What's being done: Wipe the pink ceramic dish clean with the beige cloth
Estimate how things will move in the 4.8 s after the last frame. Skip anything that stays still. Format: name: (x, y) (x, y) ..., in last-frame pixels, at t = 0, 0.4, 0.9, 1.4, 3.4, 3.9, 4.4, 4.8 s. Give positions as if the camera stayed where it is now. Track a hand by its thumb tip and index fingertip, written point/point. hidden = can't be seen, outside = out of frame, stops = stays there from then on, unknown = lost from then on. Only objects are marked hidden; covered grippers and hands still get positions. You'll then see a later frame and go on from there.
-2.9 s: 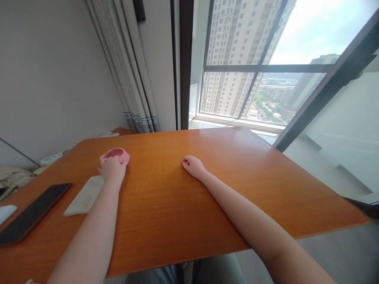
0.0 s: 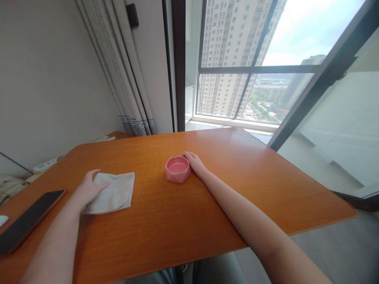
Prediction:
pink ceramic dish: (178, 170) (178, 170) (178, 170) (178, 170) hidden (168, 158) (167, 159) (164, 160)
beige cloth: (110, 192) (146, 170) (171, 163) (180, 165) (175, 166) (177, 166) (175, 166) (173, 168)
left hand: (110, 179)/(100, 171) (143, 157)/(141, 145) (165, 151)/(155, 140) (170, 166)/(165, 158) unknown
right hand: (185, 153)/(180, 157) (177, 157)/(176, 144) (176, 151)/(171, 155) (184, 165)/(179, 166) (171, 171)/(168, 173) (170, 170)/(170, 172) (173, 171)/(172, 173) (170, 173)/(169, 173)

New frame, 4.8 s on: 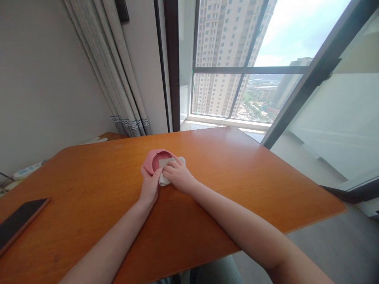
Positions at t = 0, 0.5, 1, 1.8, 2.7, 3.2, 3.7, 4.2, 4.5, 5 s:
beige cloth: (168, 170) (164, 172) (165, 173) stops
left hand: (161, 168)/(151, 164) (157, 168)/(152, 163) (163, 167)/(158, 167) (162, 165)/(160, 165) (159, 165)/(152, 161) (163, 167)/(151, 159) (158, 163)/(154, 157) (160, 166)/(151, 164) (157, 165)/(151, 160) (159, 165)/(153, 160)

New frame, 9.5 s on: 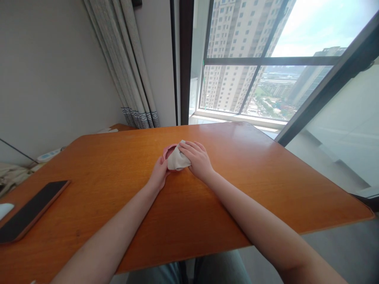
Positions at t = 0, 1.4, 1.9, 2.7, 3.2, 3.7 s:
beige cloth: (179, 158) (176, 167) (173, 168) (174, 168) (171, 168) (175, 172)
right hand: (187, 158)/(177, 148) (178, 162)/(173, 162) (175, 165)/(172, 164) (176, 166)/(175, 166) (173, 168)/(172, 164) (176, 169)/(174, 168)

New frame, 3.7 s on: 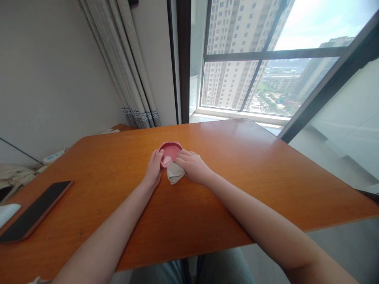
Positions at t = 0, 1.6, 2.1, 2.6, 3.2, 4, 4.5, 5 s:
pink ceramic dish: hidden (172, 155) (171, 153) (170, 156) (179, 157) (175, 151) (170, 151) (177, 154)
beige cloth: (176, 170) (170, 172) (175, 171) (182, 150) (190, 148) (187, 154) (183, 155) (193, 149)
right hand: (176, 168)/(174, 166) (173, 169)/(172, 168) (176, 167)/(174, 168) (179, 156)/(179, 140) (189, 147)/(185, 141) (185, 150)/(190, 141) (183, 150)/(185, 143) (190, 145)/(187, 140)

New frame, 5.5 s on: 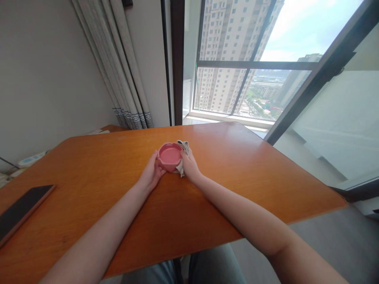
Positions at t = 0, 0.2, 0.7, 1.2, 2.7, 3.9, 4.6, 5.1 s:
pink ceramic dish: (170, 156) (170, 157) (171, 160) (172, 156) (163, 156) (195, 144) (209, 146) (209, 144)
beige cloth: (184, 155) (184, 154) (183, 151) (186, 147) (175, 165) (178, 174) stops
left hand: (160, 151)/(166, 150) (162, 151)/(164, 149) (167, 154)/(170, 152) (164, 150)/(171, 148) (155, 152)/(157, 149) (173, 162)/(173, 155) (179, 169)/(180, 168) (170, 167)/(167, 170)
right hand: (181, 149)/(178, 143) (181, 147)/(178, 142) (180, 148)/(177, 144) (182, 144)/(177, 141) (178, 150)/(170, 152) (203, 140)/(200, 137) (219, 141)/(215, 139) (180, 163)/(184, 161)

